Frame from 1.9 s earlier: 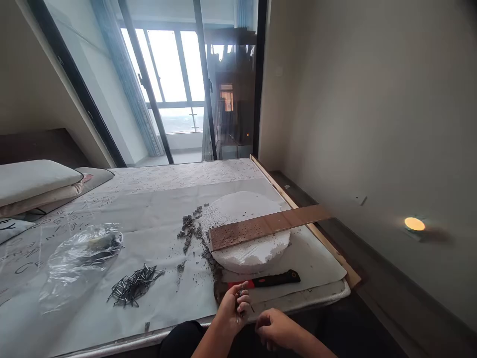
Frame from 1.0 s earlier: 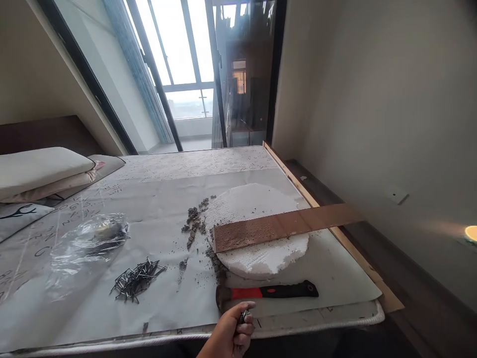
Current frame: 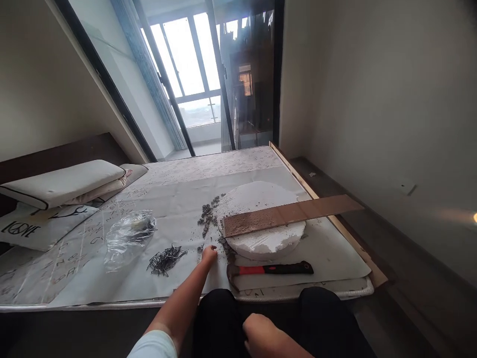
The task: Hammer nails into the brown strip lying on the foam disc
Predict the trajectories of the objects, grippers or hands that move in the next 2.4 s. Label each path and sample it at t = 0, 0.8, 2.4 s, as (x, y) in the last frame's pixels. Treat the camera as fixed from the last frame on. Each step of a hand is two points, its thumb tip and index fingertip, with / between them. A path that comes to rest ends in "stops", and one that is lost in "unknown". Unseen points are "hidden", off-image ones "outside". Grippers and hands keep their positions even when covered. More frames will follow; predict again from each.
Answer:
dark metal nail: hidden (209, 244) (221, 225)
left hand: (220, 252)/(219, 248) (209, 249)/(211, 245) (222, 224)/(224, 227)
right hand: (250, 347)/(248, 349) (251, 350)/(250, 352) (289, 274)/(279, 262)

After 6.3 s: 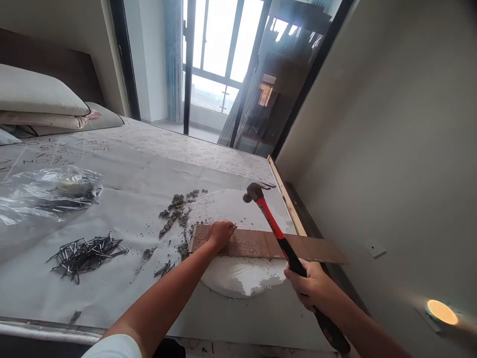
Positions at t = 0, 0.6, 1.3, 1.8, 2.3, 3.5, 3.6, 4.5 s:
red and black claw hammer: (285, 247) (273, 264) (280, 257) (272, 260) (263, 277) (285, 290) (286, 287) (285, 282)
dark metal nail: hidden hidden hidden hidden hidden (220, 228) (235, 224) (240, 228)
left hand: (237, 227)/(234, 231) (236, 228)/(233, 232) (235, 229)/(233, 232) (226, 222)/(230, 222) unknown
right hand: (281, 270)/(291, 279) (270, 280)/(282, 284) (274, 276)/(286, 282) (269, 280)/(280, 285) (258, 323)/(261, 331) (283, 331)/(281, 336) (287, 331)/(282, 335) (292, 332)/(283, 337)

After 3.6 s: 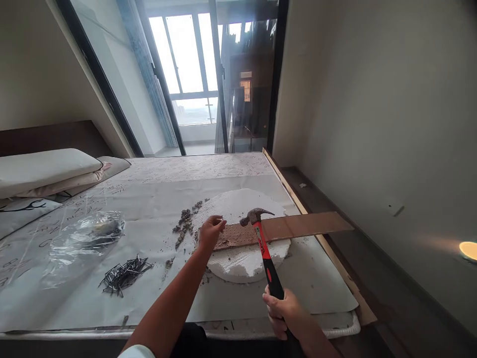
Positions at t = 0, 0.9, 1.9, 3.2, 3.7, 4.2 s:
red and black claw hammer: (267, 261) (268, 257) (268, 261) (261, 237) (259, 233) hidden
dark metal nail: (224, 222) (235, 224) stops
left hand: (226, 221)/(222, 219) (236, 221)/(237, 224) (236, 224)/(236, 228) stops
right hand: (264, 292)/(271, 298) (270, 292)/(273, 300) (268, 298)/(274, 304) (255, 262)/(265, 264) (255, 259)/(264, 261) unknown

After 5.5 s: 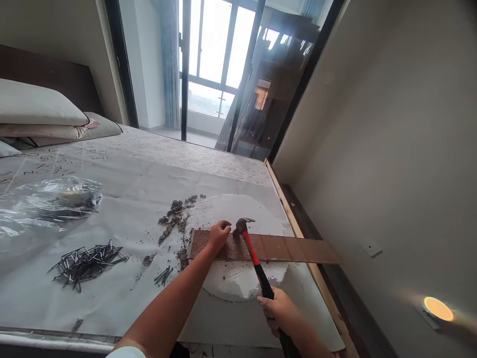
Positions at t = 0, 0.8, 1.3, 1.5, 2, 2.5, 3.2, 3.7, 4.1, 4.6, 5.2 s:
red and black claw hammer: (259, 271) (264, 285) (269, 285) (269, 282) (272, 277) (285, 274) (279, 275) (273, 278) (284, 266) (282, 260) (274, 270)
dark metal nail: hidden hidden hidden (176, 269) (228, 233) (238, 230) (239, 232) (239, 234) (238, 232) (238, 233) (239, 237)
left hand: (228, 228)/(232, 226) (162, 268)/(163, 270) (171, 287)/(172, 289) (175, 274)/(175, 275) (233, 233)/(229, 237) (241, 229)/(240, 230) (241, 229)/(239, 230) (241, 231)/(239, 233) (240, 232)/(238, 233) (240, 234)/(238, 236) (238, 236)/(237, 238)
right hand: (254, 297)/(262, 299) (263, 302)/(261, 297) (266, 301)/(265, 296) (268, 299)/(268, 294) (265, 298)/(264, 289) (280, 293)/(278, 287) (271, 296)/(272, 291) (266, 304)/(268, 298) (280, 299)/(283, 296) (279, 295)/(280, 289) (276, 302)/(277, 295)

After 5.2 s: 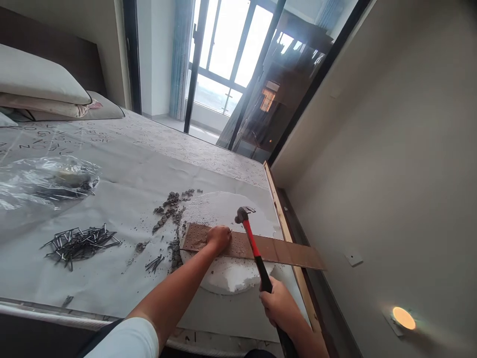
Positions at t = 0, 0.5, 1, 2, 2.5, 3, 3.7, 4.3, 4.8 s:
red and black claw hammer: (261, 267) (254, 270) (249, 288) (266, 295) (270, 291) (276, 284) (272, 283) (263, 281) (259, 270)
dark metal nail: hidden hidden hidden (160, 244) (225, 231) (237, 227) (237, 227) (235, 229) (233, 231)
left hand: (230, 233)/(229, 235) (224, 225)/(226, 224) unknown
right hand: (259, 296)/(261, 290) (249, 302)/(253, 297) (238, 311)/(239, 307) (258, 317)/(257, 311) (264, 317)/(261, 310) (270, 312)/(267, 307) (267, 314)/(264, 308) (256, 315)/(257, 312) (263, 305)/(264, 298)

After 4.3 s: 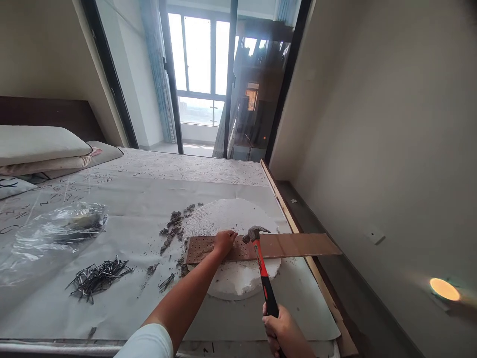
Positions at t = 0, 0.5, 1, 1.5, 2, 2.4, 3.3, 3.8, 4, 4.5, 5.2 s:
red and black claw hammer: (265, 281) (257, 271) (262, 262) (265, 258) (258, 265) (259, 289) (279, 287) (281, 286) (282, 284) (285, 283) (275, 280)
dark metal nail: hidden hidden hidden hidden hidden hidden (167, 271) (219, 236) (235, 231) (238, 233) (240, 237)
left hand: (237, 233)/(235, 240) (236, 235)/(236, 241) (236, 236)/(235, 241) (236, 237)/(236, 233) (201, 225)/(204, 218) (155, 265)/(160, 260) (170, 271)/(168, 268) (222, 235)/(219, 239) (238, 230)/(232, 239) (241, 230)/(238, 237) (241, 235)/(237, 241)
right hand: (261, 317)/(264, 314) (264, 305)/(265, 298) (263, 297)/(265, 292) (267, 293)/(268, 290) (250, 297)/(253, 292) (254, 315)/(254, 309) (275, 312)/(272, 303) (279, 310)/(274, 301) (280, 309)/(275, 300) (283, 306)/(279, 299) (274, 315)/(272, 307)

